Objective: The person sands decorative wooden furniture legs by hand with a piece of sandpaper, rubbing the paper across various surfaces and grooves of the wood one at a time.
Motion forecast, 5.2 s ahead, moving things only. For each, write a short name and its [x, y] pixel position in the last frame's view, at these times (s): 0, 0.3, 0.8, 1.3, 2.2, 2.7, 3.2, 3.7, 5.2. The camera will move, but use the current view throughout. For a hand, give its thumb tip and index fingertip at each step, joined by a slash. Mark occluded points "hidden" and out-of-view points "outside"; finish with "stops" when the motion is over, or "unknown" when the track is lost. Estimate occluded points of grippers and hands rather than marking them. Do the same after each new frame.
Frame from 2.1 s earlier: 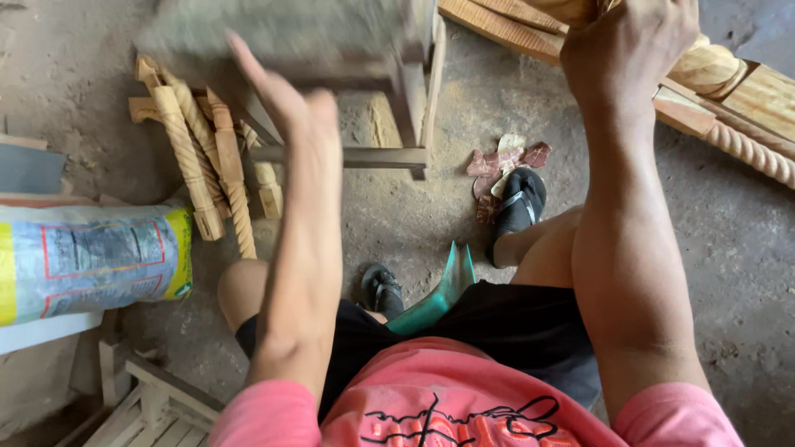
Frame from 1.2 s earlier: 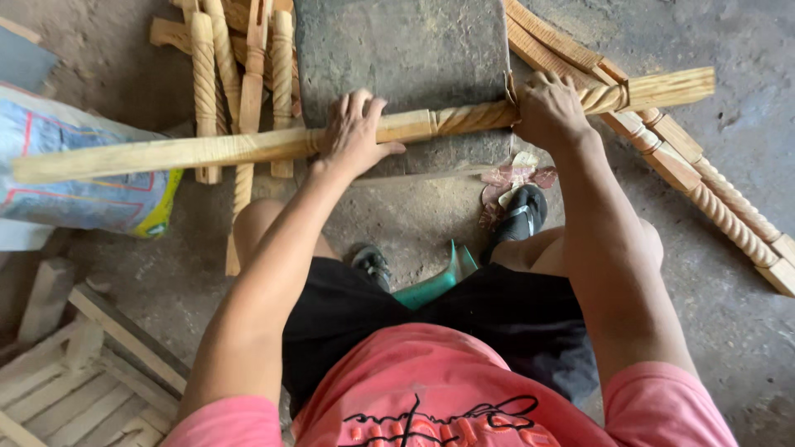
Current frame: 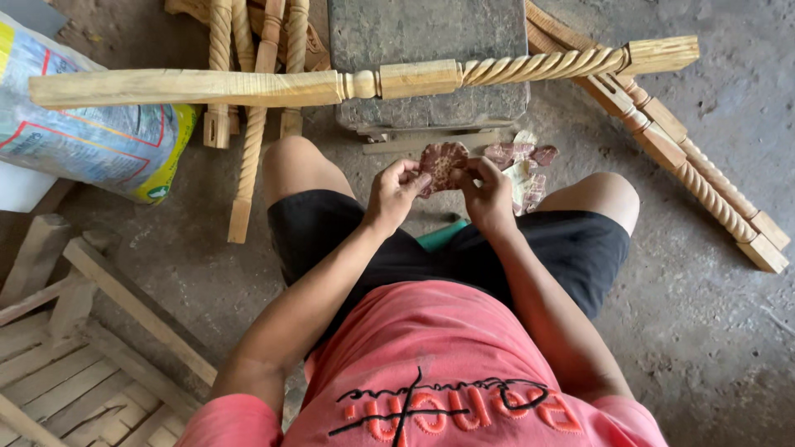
reddish-brown sandpaper piece: [442, 166] [436, 186] [441, 183] [443, 153] [431, 172] [434, 168] [437, 170] [477, 131] [464, 47]
left hand: [425, 178]/[424, 172] [419, 170]/[424, 161] [434, 178]/[429, 163] [415, 160]/[420, 164] [420, 171]/[425, 169] [422, 170]/[427, 163] [424, 172]/[430, 158] [473, 122]/[471, 136] [452, 86]/[434, 25]
right hand: [454, 174]/[461, 168] [445, 175]/[451, 158] [451, 167]/[452, 175] [449, 168]/[453, 165] [439, 183]/[434, 165] [439, 189]/[429, 159] [442, 191]/[432, 149] [446, 166]/[477, 105] [461, 50]/[464, 41]

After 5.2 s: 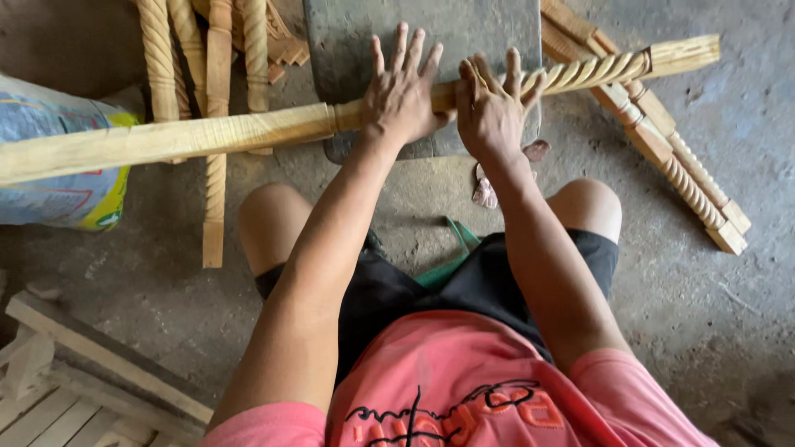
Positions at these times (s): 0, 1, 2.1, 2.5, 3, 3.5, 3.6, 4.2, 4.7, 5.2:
long spiral-carved wooden leg: [373, 113] [375, 117] [377, 110] [376, 105] [373, 105] [376, 107] [371, 102] [371, 98] [365, 101] [384, 87]
reddish-brown sandpaper piece: [471, 72] [477, 69] [483, 83] [494, 74] [497, 74] [531, 53] [484, 73] [477, 78] [474, 54] [487, 173]
left hand: [454, 112]/[433, 37] [456, 121]/[433, 47] [456, 113]/[434, 44] [455, 112]/[432, 45] [452, 112]/[428, 45] [452, 114]/[428, 45] [451, 111]/[428, 43] [446, 111]/[425, 40] [443, 104]/[418, 36] [454, 153]/[433, 124]
right hand: [469, 81]/[469, 62] [474, 78]/[471, 63] [485, 81]/[482, 73] [506, 72]/[508, 70] [499, 74]/[507, 69] [502, 61]/[509, 70] [495, 66]/[502, 70] [484, 73]/[482, 65] [468, 62]/[465, 48] [494, 159]/[487, 154]

